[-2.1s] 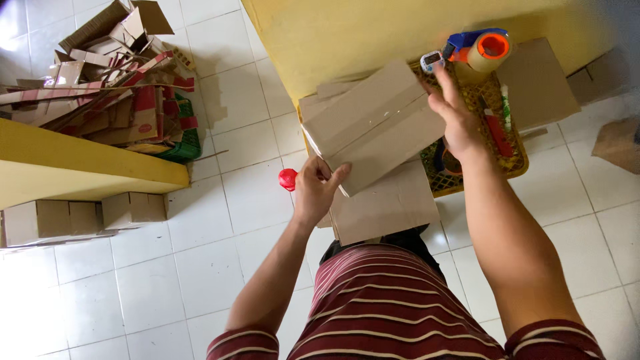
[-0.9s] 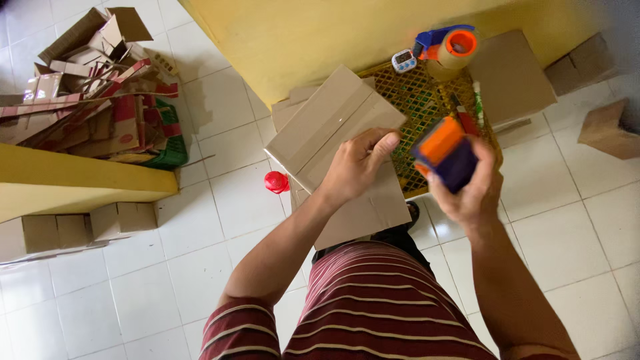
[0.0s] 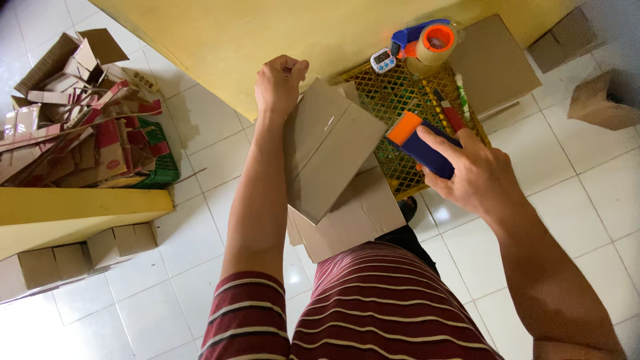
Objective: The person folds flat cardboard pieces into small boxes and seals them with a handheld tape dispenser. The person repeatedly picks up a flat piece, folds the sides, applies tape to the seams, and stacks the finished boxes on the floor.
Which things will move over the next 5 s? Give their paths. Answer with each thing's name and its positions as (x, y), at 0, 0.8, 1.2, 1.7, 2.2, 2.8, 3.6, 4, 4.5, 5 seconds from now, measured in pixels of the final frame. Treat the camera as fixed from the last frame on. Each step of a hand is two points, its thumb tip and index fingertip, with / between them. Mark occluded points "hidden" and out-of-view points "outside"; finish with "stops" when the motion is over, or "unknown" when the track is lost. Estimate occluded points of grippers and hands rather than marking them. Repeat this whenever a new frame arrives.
small brown cardboard box: (328, 150) (331, 154) (313, 158) (303, 162) (297, 161) (322, 148) (313, 160) (538, 39) (528, 29) (489, 30)
orange and navy handheld tape dispenser: (422, 145) (416, 154) (419, 132) (413, 138) stops
left hand: (306, 66)/(303, 74) (337, 88)/(318, 79) (312, 82)/(298, 88) (293, 93)/(277, 103) (293, 92)/(290, 105) (287, 88)/(279, 84) (325, 98)/(310, 91) (495, 103)/(446, 66) (503, 89)/(449, 81) (469, 93)/(425, 91)
right hand: (427, 169)/(422, 130) (420, 180)/(413, 138) (408, 153)/(404, 127) (338, 112)/(341, 94) (336, 82)/(341, 85) (334, 60)/(333, 35) (394, 189)/(388, 167) (594, 86)/(588, 72) (541, 59)/(551, 49) (493, 64)/(517, 39)

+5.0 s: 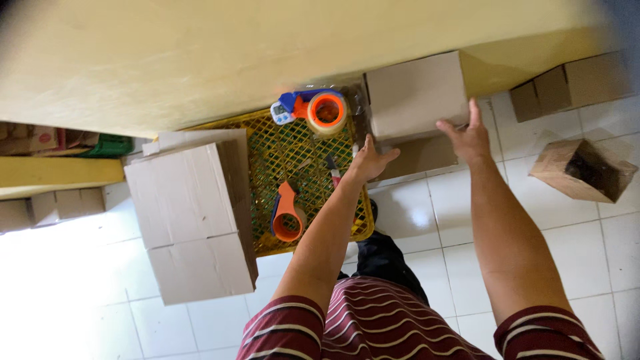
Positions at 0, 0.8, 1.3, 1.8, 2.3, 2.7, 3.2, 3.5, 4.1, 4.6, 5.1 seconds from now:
small brown cardboard box: (417, 98) (299, 168) stops
brown cardboard box blank: (190, 222) (197, 208) (115, 241) (70, 297) (74, 300) (120, 270) (128, 270) (149, 254) (151, 243) (162, 231) (154, 233)
left hand: (400, 152)/(366, 134) (205, 215)/(175, 209) (213, 216)/(199, 196) (130, 177)/(65, 138) (101, 208)/(74, 175) (143, 212)/(154, 209) (163, 208)/(168, 186) (172, 209)/(170, 206) (150, 160)/(165, 160) (149, 160)/(167, 165) (142, 176)/(151, 163)
right hand: (436, 125)/(474, 98) (265, 222)/(281, 194) (215, 271)/(181, 230) (177, 286)/(159, 258) (194, 232)/(171, 214) (182, 188)/(166, 171) (184, 281)/(174, 264) (197, 262)/(195, 242) (198, 266)/(189, 252) (211, 199)/(212, 157) (184, 153)/(192, 124)

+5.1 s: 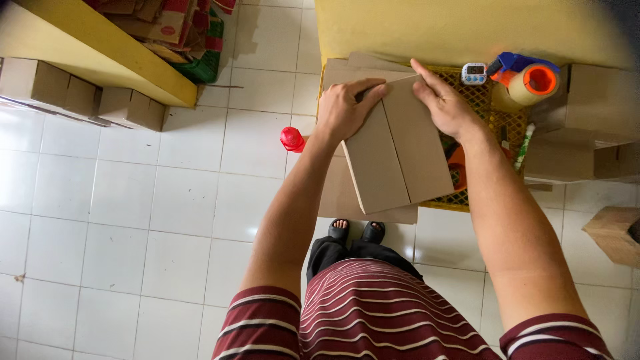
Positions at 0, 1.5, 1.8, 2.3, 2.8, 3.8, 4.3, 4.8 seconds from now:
brown cardboard box blank: (396, 145) (395, 164) (390, 167) (390, 167) (390, 167) (406, 159) (413, 141) (404, 128)
orange and navy handheld tape dispenser: (457, 168) (430, 157) (434, 165) (419, 160) (411, 163) (430, 258) (437, 241) (426, 235)
left hand: (383, 89)/(380, 84) (394, 100)/(388, 97) (405, 92)/(399, 111) (400, 101)/(400, 111) (374, 88)/(370, 96) (393, 99)/(370, 110) (431, 195)/(429, 141) (420, 181)/(418, 131)
right hand: (417, 86)/(415, 66) (403, 172)/(439, 134) (410, 179)/(450, 146) (405, 178)/(436, 142) (400, 183)/(429, 147) (414, 266)/(439, 240) (413, 245)/(438, 220) (415, 230)/(428, 199)

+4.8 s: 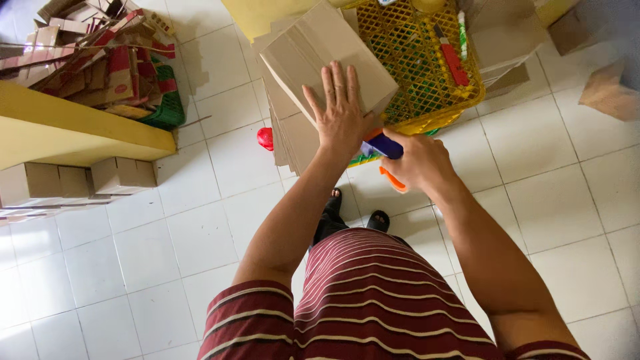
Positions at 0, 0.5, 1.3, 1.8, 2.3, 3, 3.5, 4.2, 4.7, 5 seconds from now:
brown cardboard box blank: (328, 68) (330, 72) (322, 87) (308, 86) (308, 86) (316, 90) (311, 90) (315, 104) (332, 106) (324, 100)
orange and navy handheld tape dispenser: (386, 155) (417, 156) (371, 16) (369, 68) (400, 43) (396, 37) (375, 81) (396, 83) stops
left hand: (373, 115)/(348, 68) (374, 123)/(357, 73) (310, 137)/(296, 147) (323, 54)/(342, 65) (277, 2)/(277, 16) (312, 35)/(290, 41) (311, 32)/(293, 38) (304, 38)/(293, 47) (300, 35)/(300, 44) (290, 35)/(288, 31)
right hand: (386, 161)/(387, 128) (414, 166)/(416, 144) (377, 38)/outside (378, 97)/(397, 58) (408, 83)/(399, 36) (402, 77)/(394, 33) (386, 107)/(384, 82) (356, 48)/(362, 46) (361, 35)/(355, 41) (309, 69)/(326, 28)

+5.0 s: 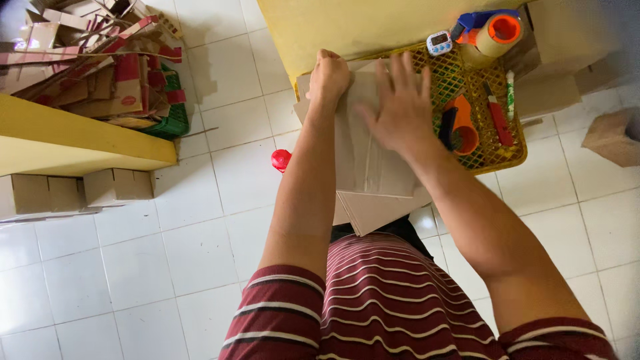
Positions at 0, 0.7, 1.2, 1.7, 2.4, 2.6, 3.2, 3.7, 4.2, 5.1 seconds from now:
brown cardboard box blank: (375, 135) (384, 89) (383, 113) (394, 113) (394, 113) (394, 113) (403, 119) (395, 130) (390, 125) (387, 128)
orange and navy handheld tape dispenser: (459, 127) (459, 127) (456, 119) (490, 112) (497, 132) (483, 126) (479, 133) (439, 130) (463, 144) (463, 144)
left hand: (337, 63)/(333, 58) (331, 126)/(322, 132) (358, 163)/(333, 176) (455, 91)/(437, 95) (382, 15)/(374, 26) (369, 27)/(363, 37) (389, 62)/(366, 61) (381, 59)/(368, 60) (364, 64)/(353, 64) (349, 79)/(339, 88)
right hand: (363, 103)/(383, 66) (473, 81)/(446, 68) (446, 129)/(470, 117) (504, 134)/(514, 113) (491, 159)/(506, 113) (477, 153)/(491, 110) (474, 162)/(490, 118) (431, 157)/(443, 121) (436, 138)/(429, 127) (399, 63)/(398, 54)

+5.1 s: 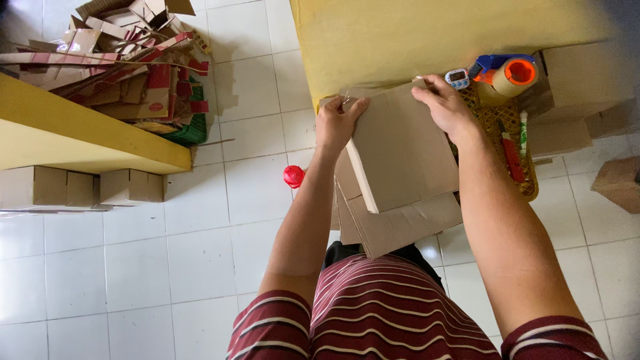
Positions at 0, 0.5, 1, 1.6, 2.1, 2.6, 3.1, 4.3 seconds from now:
brown cardboard box blank: (402, 148) (396, 147) (387, 152) (410, 158) outside (620, 74) (577, 78) (639, 126)
flat brown cardboard piece: (405, 225) (405, 225) (405, 225) (405, 225) (405, 225) (405, 225) (405, 225) (410, 137)
left hand: (367, 101)/(356, 108) (361, 94)/(357, 104) (347, 91)/(337, 87) (392, 94)/(381, 92) (591, 138)/(545, 96) (575, 122)/(523, 96) (555, 124)/(529, 94) (381, 143)/(365, 127)
right hand: (415, 90)/(414, 82) (402, 80)/(416, 87) (348, 133)/(362, 88) (443, 211)/(453, 191) outside (623, 95)/(639, 84) (616, 89)/outside (453, 193)/(465, 157)

